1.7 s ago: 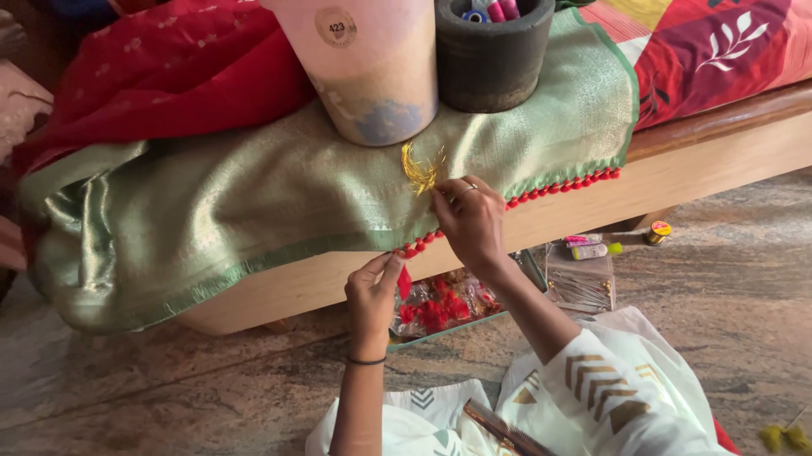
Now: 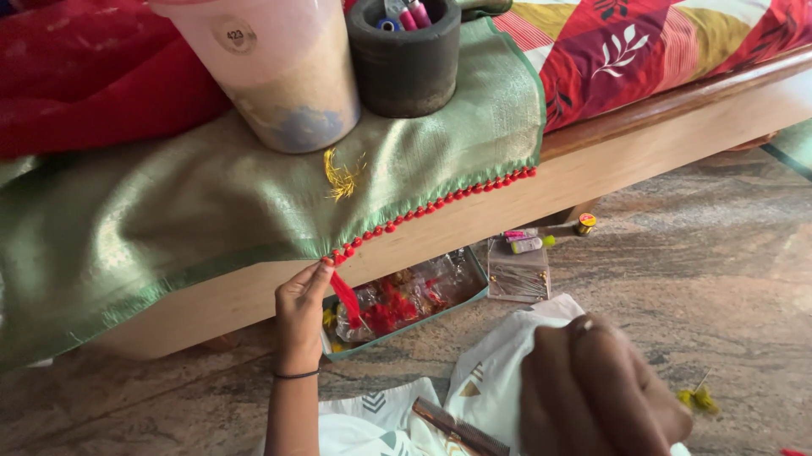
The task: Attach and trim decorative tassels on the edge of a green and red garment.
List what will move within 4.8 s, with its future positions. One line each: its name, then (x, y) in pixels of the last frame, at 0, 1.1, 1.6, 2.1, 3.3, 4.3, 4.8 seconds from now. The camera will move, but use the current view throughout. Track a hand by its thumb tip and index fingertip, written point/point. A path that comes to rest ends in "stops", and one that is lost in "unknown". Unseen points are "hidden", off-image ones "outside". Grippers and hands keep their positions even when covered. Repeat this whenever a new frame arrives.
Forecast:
right hand: (606, 322)/(614, 329) outside unknown

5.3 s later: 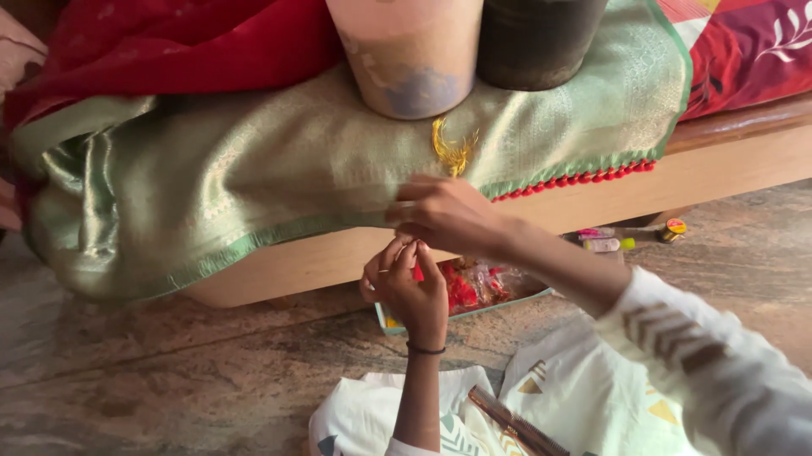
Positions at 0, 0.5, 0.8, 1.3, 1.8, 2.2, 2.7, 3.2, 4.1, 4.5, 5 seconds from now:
red thread skein with needle: (417, 271) (440, 270) (434, 269) (422, 267) (443, 272) (422, 265) (427, 267) (438, 269) (430, 269) stops
left hand: (424, 246)/(422, 242) (429, 241)/(442, 238) (427, 244)/(431, 239) (426, 243)/(421, 239) (432, 244)/(444, 242) (432, 242)/(427, 240) (419, 243)/(424, 248) (426, 243)/(427, 246) (406, 233)/(406, 231) (416, 241)/(417, 240) (413, 239)/(408, 235)
right hand: (403, 234)/(403, 228) (435, 244)/(435, 234) (456, 237)/(450, 231) (399, 225)/(399, 219) (437, 247)/(435, 237) (465, 250)/(442, 237) (450, 252)/(445, 242) (437, 239)/(431, 240) (431, 237)/(428, 237) (425, 242)/(428, 238) (421, 247)/(419, 233)

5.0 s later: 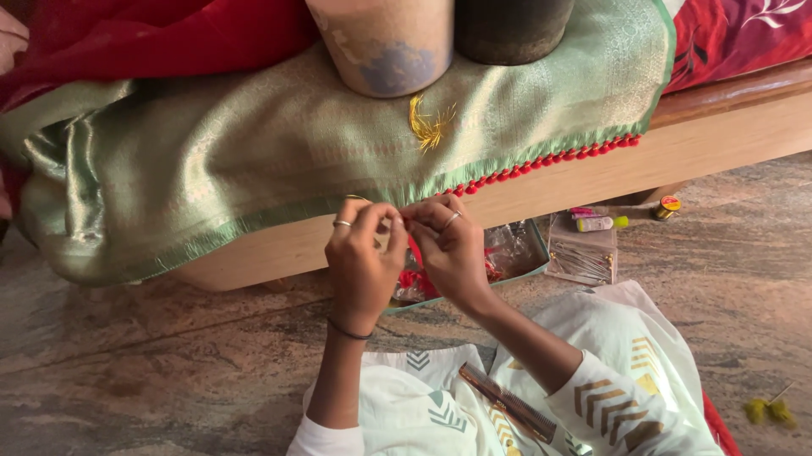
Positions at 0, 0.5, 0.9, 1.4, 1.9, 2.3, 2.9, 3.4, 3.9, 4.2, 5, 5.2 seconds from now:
red thread skein with needle: (415, 251) (415, 248) (414, 244) (418, 246) (411, 241) (419, 244) (420, 230) (428, 235) (422, 235) (422, 231) (416, 234) (422, 246)
black-handled scissors: (574, 445) (574, 445) (574, 445) (574, 445) (574, 445) (574, 445) (574, 445) (574, 445) (574, 445) (574, 445) (565, 350) (565, 310)
left hand: (398, 219)/(393, 214) (389, 213)/(390, 214) (390, 216)/(388, 220) (408, 218)/(404, 213) (398, 211)/(392, 207) (400, 210)/(397, 211) (383, 201)/(390, 205) (409, 185)/(406, 215) (386, 199)/(404, 202) (418, 223)/(401, 212) (397, 221)/(403, 227) (392, 224)/(399, 227)
right hand: (407, 226)/(404, 213) (421, 222)/(423, 221) (415, 223)/(416, 225) (420, 211)/(422, 208) (409, 209)/(404, 196) (423, 211)/(423, 207) (436, 194)/(437, 195) (435, 186)/(432, 186) (434, 198)/(432, 197) (522, 387)/(529, 388) (568, 389)/(582, 374) (557, 351)/(568, 351)

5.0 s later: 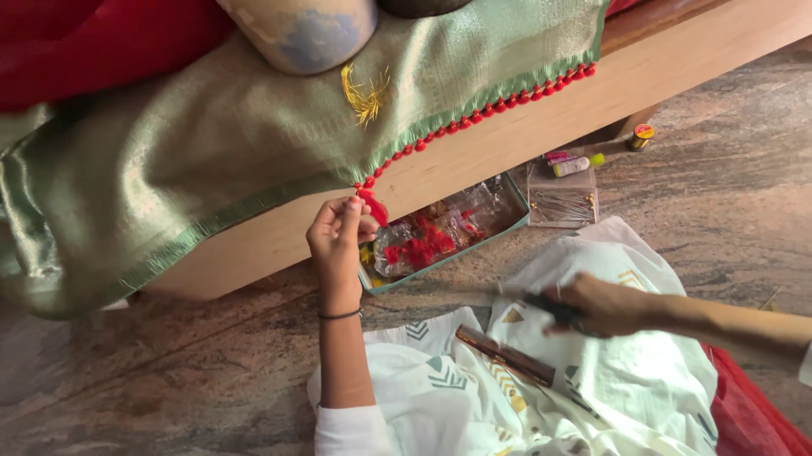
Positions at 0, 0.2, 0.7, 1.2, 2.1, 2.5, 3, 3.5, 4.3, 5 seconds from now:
red thread skein with needle: (376, 210) (380, 221) (356, 221) (355, 233) (360, 225) (351, 250) (338, 248) (332, 240) (320, 245) (343, 205)
black-handled scissors: (520, 296) (488, 254) (478, 255) (478, 253) (499, 210) (495, 190) (466, 188) (460, 186) (540, 282) (560, 392)
left hand: (354, 201)/(362, 205) (348, 204)/(356, 206) (352, 207)/(355, 215) (354, 203)/(355, 213) (368, 196)/(380, 194) (369, 208)/(385, 205) (370, 211)/(385, 209) (371, 208)/(385, 208) (356, 212)/(368, 208) (390, 217)/(406, 216)
right hand: (549, 335)/(562, 319) (524, 299)/(540, 298) (509, 286)/(535, 297) (506, 286)/(532, 294) (532, 251)/(541, 229) (537, 233)/(534, 193) (506, 226)/(512, 194) (507, 225)/(519, 192) (566, 323)/(534, 283) (444, 286)/(441, 248)

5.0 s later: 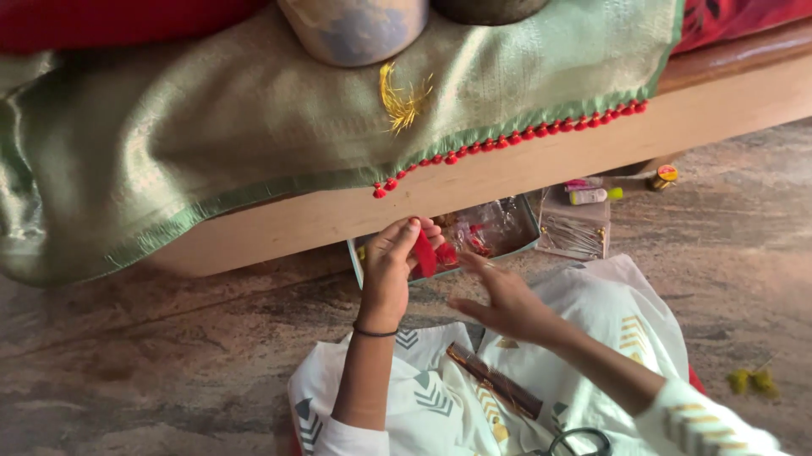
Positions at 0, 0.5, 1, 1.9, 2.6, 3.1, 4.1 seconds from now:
red thread skein with needle: (424, 252) (558, 301) (585, 312) (624, 356) stops
left hand: (410, 222)/(426, 223) (392, 230)/(394, 227) (377, 212)/(379, 229) (385, 195)/(390, 188) (341, 195)/(366, 181) (393, 196)/(397, 190) (364, 186)/(375, 186)
right hand: (454, 303)/(456, 262) (569, 305)/(570, 324) (589, 304)/(593, 304) (469, 252)/(461, 248) (448, 223)/(440, 218) (419, 197)/(431, 172) (484, 160)/(479, 161)

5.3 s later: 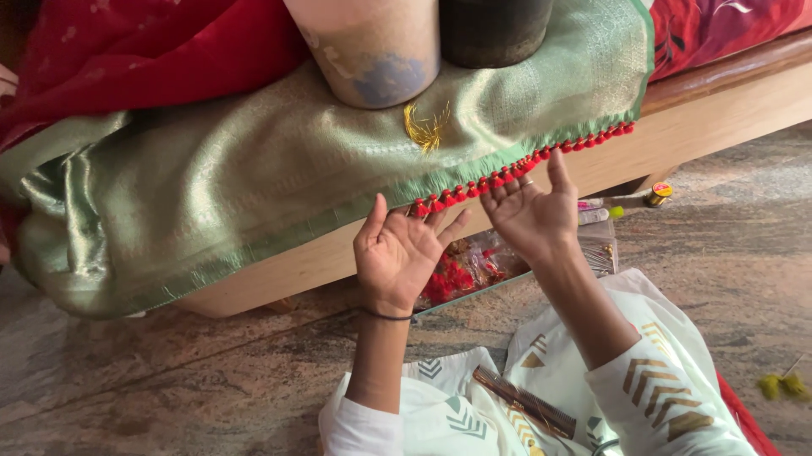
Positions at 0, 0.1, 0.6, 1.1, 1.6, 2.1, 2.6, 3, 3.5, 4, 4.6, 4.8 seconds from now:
left hand: (374, 194)/(421, 180) (376, 188)/(430, 175) (373, 188)/(447, 153) (380, 199)/(447, 165) (353, 227)/(404, 204) (389, 210)/(404, 208) (407, 219)/(415, 221) (389, 235)/(384, 225) (378, 200)/(376, 196) (366, 203)/(365, 209) (351, 196)/(351, 210) (350, 198)/(349, 213)
right hand: (556, 154)/(509, 165) (575, 151)/(527, 162) (647, 141)/(595, 129) (716, 127)/(655, 103) (649, 141)/(605, 139) (665, 118)/(649, 123) (687, 107)/(676, 103) (692, 89)/(696, 78) (632, 7)/(635, 9) (665, 12)/(662, 17) (610, 33)/(615, 39) (614, 35)/(617, 41)

